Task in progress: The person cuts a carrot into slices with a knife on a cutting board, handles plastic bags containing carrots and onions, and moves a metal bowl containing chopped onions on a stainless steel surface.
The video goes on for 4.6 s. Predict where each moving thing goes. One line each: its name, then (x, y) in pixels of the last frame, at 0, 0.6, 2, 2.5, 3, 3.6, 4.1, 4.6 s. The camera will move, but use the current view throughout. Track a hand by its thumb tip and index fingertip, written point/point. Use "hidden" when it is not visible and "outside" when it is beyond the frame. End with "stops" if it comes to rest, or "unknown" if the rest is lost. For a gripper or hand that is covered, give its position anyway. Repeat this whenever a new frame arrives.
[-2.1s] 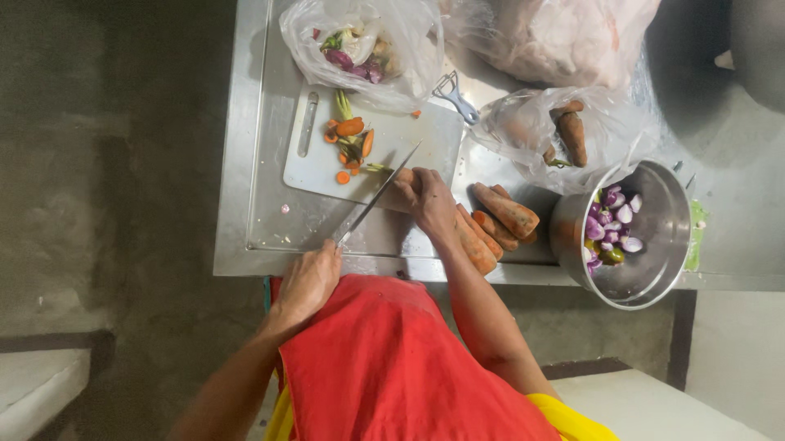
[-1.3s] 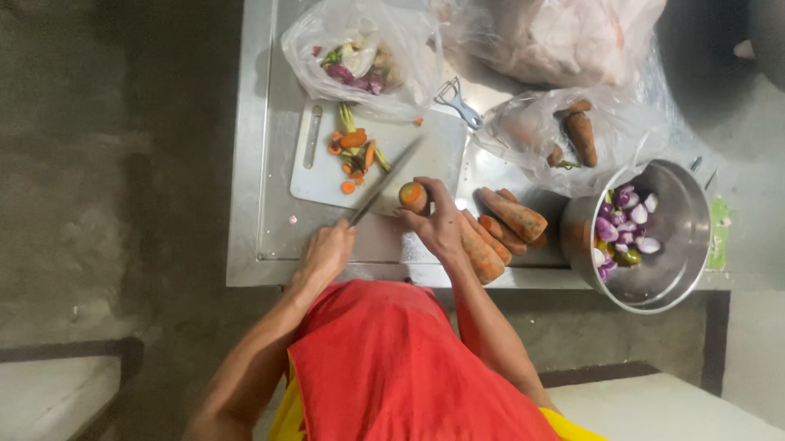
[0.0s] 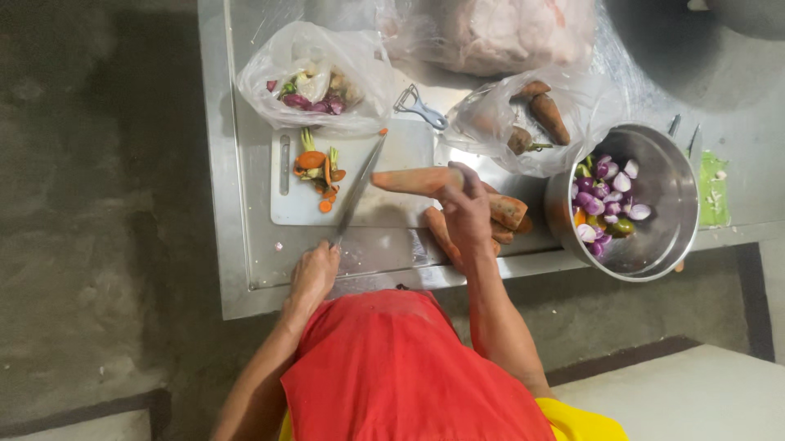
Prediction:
kitchen knife: (356, 194) (336, 200) (350, 200) (360, 189) (321, 194) (349, 211) stops
thick carrot: (417, 181) (401, 185) (387, 191) (386, 202) (430, 180) (395, 172) (393, 176) (390, 179)
pile of carrot trimmings: (319, 169) (319, 169) (319, 169) (319, 169) (311, 155) (312, 165) stops
left hand: (336, 247)/(329, 253) (319, 253)/(316, 260) (324, 261)/(320, 263) (335, 237)/(334, 240) (305, 250)/(301, 261) (323, 263)/(321, 269) stops
right hand: (440, 193)/(448, 166) (423, 181)/(425, 173) (395, 206)/(410, 187) (394, 218)/(392, 190) (410, 203)/(422, 168) (386, 191)/(395, 164) (381, 188)/(397, 166) (379, 194)/(398, 171)

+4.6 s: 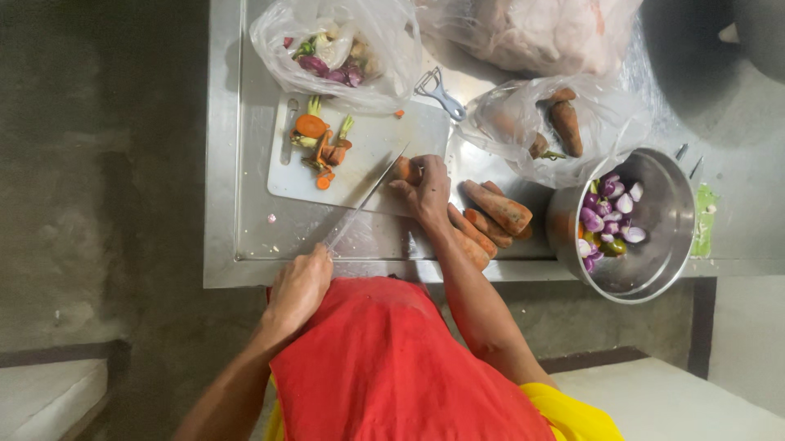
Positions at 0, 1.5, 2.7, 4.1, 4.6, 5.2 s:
kitchen knife: (361, 203) (357, 189) (350, 189) (374, 180) (364, 169) (354, 192)
thick carrot: (406, 170) (485, 214) stops
long tapered carrot: (558, 97) (577, 106) (642, 129) (390, 176) (403, 179) (419, 185)
left hand: (329, 256)/(323, 260) (334, 245)/(324, 251) (322, 242)/(313, 246) (336, 232)/(333, 229) (334, 216)/(327, 219) (321, 244)/(314, 252)
right hand: (393, 184)/(416, 164) (555, 126)/(556, 112) (677, 139)/(689, 127) (382, 182)/(394, 166) (393, 198)/(406, 167) (429, 199)/(446, 180)

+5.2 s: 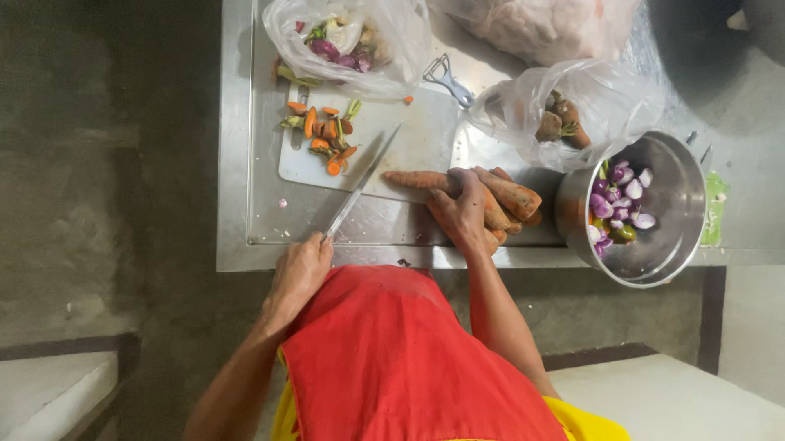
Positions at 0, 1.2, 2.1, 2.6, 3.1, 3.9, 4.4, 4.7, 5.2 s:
kitchen knife: (359, 187) (385, 184) (375, 188) (350, 182) (346, 189) (360, 187) (372, 184) (388, 157) (351, 166)
long tapered carrot: (423, 180) (494, 180) (508, 188) stops
dirty wide-topped carrot: (545, 125) (545, 125) (616, 121) (436, 197) (383, 173) (394, 171) (395, 174) (395, 171) (406, 180)
left hand: (327, 239)/(320, 247) (358, 231)/(346, 237) (347, 234)/(336, 238) (326, 230)/(317, 238) (323, 236)/(318, 246) (325, 237)/(320, 244) (326, 238)/(327, 236) (350, 205)/(350, 199) (330, 213)/(325, 221)
right hand: (434, 193)/(450, 174) (528, 184)/(533, 175) (621, 155)/(660, 124) (451, 186)/(440, 162) (377, 166)/(401, 143) (386, 175)/(402, 156) (387, 179)/(399, 160) (388, 182)/(402, 160) (394, 200)/(411, 161)

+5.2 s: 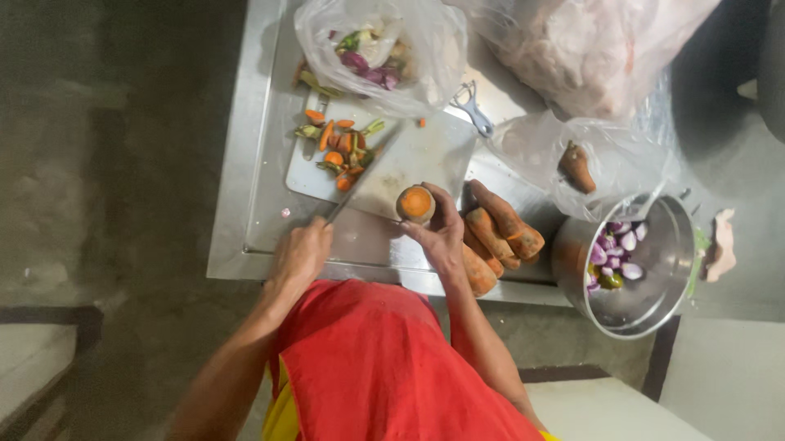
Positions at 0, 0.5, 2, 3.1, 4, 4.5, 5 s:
kitchen knife: (359, 179) (368, 187) (372, 193) (358, 114) (361, 199) (355, 179) (364, 186)
dirty wide-topped carrot: (416, 205) (422, 213) (420, 230) (435, 205) (406, 196) (420, 205) (406, 194)
left hand: (331, 225)/(324, 232) (329, 244)/(319, 253) (321, 237)/(314, 239) (342, 208)/(332, 212) (326, 249)/(321, 243) (326, 228)/(318, 229) (325, 247)/(317, 253)
right hand: (401, 224)/(422, 185) (406, 234)/(426, 191) (416, 241)/(415, 199) (475, 189)/(452, 172) (419, 215)/(437, 187) (408, 222)/(414, 193) (400, 212)/(409, 181)

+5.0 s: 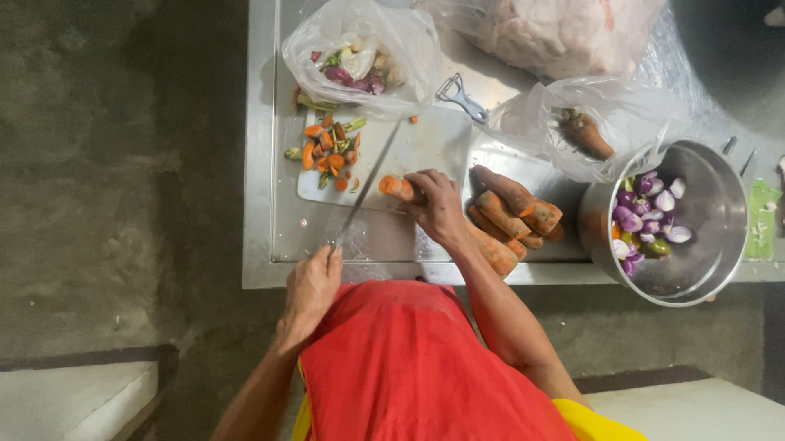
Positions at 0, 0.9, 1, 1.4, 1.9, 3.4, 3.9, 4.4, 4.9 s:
kitchen knife: (364, 190) (367, 180) (355, 175) (348, 181) (375, 193) (397, 245) (385, 242) (369, 241) (352, 226)
dirty wide-topped carrot: (402, 190) (413, 209) (421, 212) (471, 204) (473, 217) (486, 198) (461, 186) (442, 187) (432, 189)
left hand: (336, 249)/(332, 258) (345, 230)/(339, 237) (340, 227)/(334, 235) (337, 234)/(328, 241) (342, 255)/(334, 228) (329, 312)/(338, 264) (331, 315)/(333, 273) (319, 313)/(320, 281) (328, 291)/(328, 275)
right hand: (402, 209)/(405, 178) (409, 226)/(414, 196) (416, 230)/(423, 199) (453, 221)/(465, 190) (456, 232)/(468, 202) (476, 208)/(483, 183) (449, 198)/(464, 172) (434, 202)/(443, 175) (431, 203)/(432, 178)

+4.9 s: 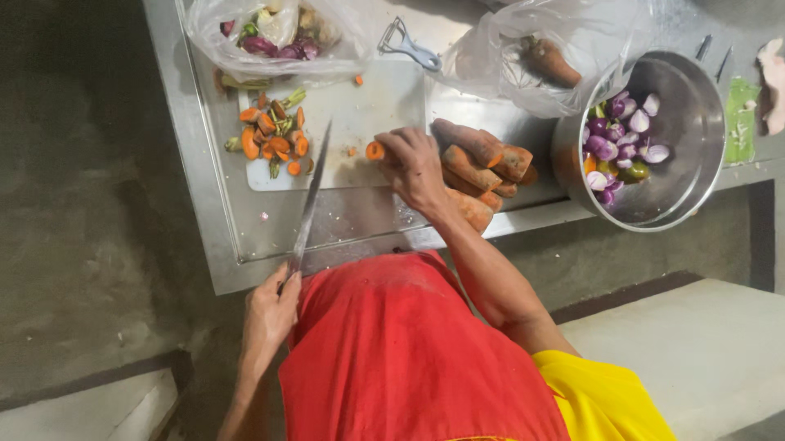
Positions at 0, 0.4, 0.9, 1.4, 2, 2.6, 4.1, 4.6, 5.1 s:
kitchen knife: (309, 205) (333, 190) (333, 191) (339, 193) (331, 180) (326, 179) (294, 173) (316, 169) (325, 188)
dirty wide-topped carrot: (383, 151) (457, 103) (493, 112) stops
small brownish carrot: (551, 62) (551, 62) (552, 55) (520, 80) (516, 102) (357, 153) (362, 177) (372, 157) (377, 167)
left hand: (296, 276)/(294, 259) (311, 255)/(304, 239) (311, 251)/(306, 236) (315, 254)/(308, 239) (310, 244)/(304, 236) (305, 245)/(304, 247) (282, 237)/(282, 247) (302, 237)/(302, 244) (305, 245)/(303, 253)
right hand: (387, 166)/(381, 138) (463, 120)/(468, 105) (553, 88)/(543, 77) (542, 73)/(542, 58) (507, 123)/(517, 76) (351, 172)/(353, 140) (381, 171)/(375, 142) (381, 166)/(393, 138) (384, 181)/(395, 157)

